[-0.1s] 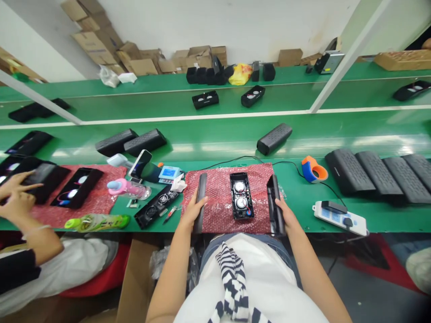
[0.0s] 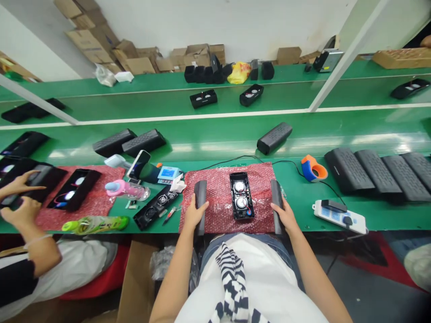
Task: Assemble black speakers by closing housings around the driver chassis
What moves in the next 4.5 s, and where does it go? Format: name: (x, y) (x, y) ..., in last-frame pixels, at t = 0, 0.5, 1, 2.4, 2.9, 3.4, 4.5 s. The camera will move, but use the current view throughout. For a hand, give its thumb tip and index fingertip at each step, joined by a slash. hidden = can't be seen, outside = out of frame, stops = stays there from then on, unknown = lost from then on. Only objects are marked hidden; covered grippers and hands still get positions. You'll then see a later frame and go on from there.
black speaker grille cover: (277, 206) (275, 202) (275, 202) (241, 194) stops
left hand: (207, 202)/(193, 194) (215, 205)/(203, 196) (235, 206)/(229, 192) (214, 215)/(204, 204) stops
right hand: (272, 202)/(281, 196) (247, 194)/(251, 193) (250, 195)/(250, 194) (235, 196)/(247, 179) (232, 197)/(245, 180) (231, 197)/(244, 180) (233, 196)/(237, 182)

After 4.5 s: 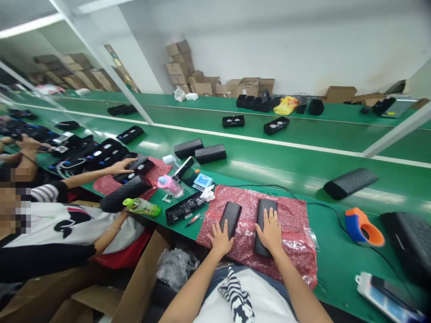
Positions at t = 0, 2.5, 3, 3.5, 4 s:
black speaker grille cover: (267, 226) (254, 226) (253, 227) stops
black speaker driver chassis: (265, 231) (254, 230) stops
left hand: (231, 239)/(224, 221) (262, 251)/(244, 223) (262, 253)/(243, 223) (260, 252)/(243, 222) (251, 251)/(240, 222)
right hand: (258, 224)/(265, 211) (257, 243)/(256, 226) (255, 245)/(257, 225) (256, 245)/(262, 222) (255, 244)/(261, 221)

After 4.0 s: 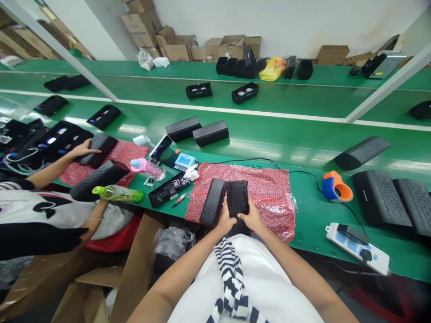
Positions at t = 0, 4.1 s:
black speaker grille cover: (233, 201) (286, 210)
black speaker driver chassis: (238, 204) (275, 206)
left hand: (236, 221)/(225, 197) (221, 237)/(235, 241)
right hand: (239, 214)/(244, 193) (293, 208)/(277, 202)

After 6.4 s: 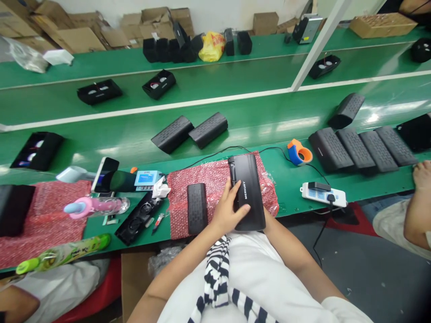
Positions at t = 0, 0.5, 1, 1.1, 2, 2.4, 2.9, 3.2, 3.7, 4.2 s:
black speaker grille cover: (255, 191) (241, 191) hidden hidden hidden hidden hidden hidden hidden hidden
black speaker driver chassis: (246, 192) (237, 192) (228, 202) (229, 205) (230, 210) stops
left hand: (247, 206)/(240, 183) (233, 196)/(228, 182) (214, 203)/(223, 190) (217, 206)/(224, 190) (220, 211)/(228, 193) (218, 213)/(226, 192) (217, 215)/(228, 196) stops

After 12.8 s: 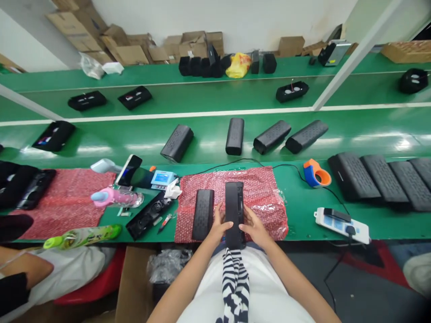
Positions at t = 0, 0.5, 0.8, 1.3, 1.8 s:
left hand: (232, 222)/(222, 203) (236, 228)/(222, 205) (234, 225)/(222, 206) (234, 223)/(224, 210) (235, 223)/(226, 212)

